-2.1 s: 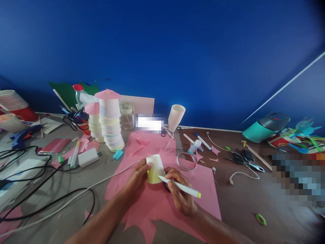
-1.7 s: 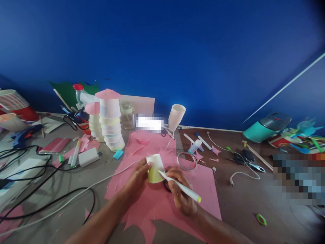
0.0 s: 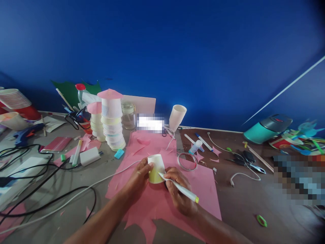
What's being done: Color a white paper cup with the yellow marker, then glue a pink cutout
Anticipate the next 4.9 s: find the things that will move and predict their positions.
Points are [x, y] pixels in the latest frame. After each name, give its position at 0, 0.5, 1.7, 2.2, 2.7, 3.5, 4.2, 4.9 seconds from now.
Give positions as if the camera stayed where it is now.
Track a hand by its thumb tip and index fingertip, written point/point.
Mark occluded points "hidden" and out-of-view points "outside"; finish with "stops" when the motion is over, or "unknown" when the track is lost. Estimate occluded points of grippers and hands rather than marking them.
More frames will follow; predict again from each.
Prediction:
right hand: [169, 180]/[164, 180] [170, 182]/[165, 184] [174, 180]/[164, 173] stops

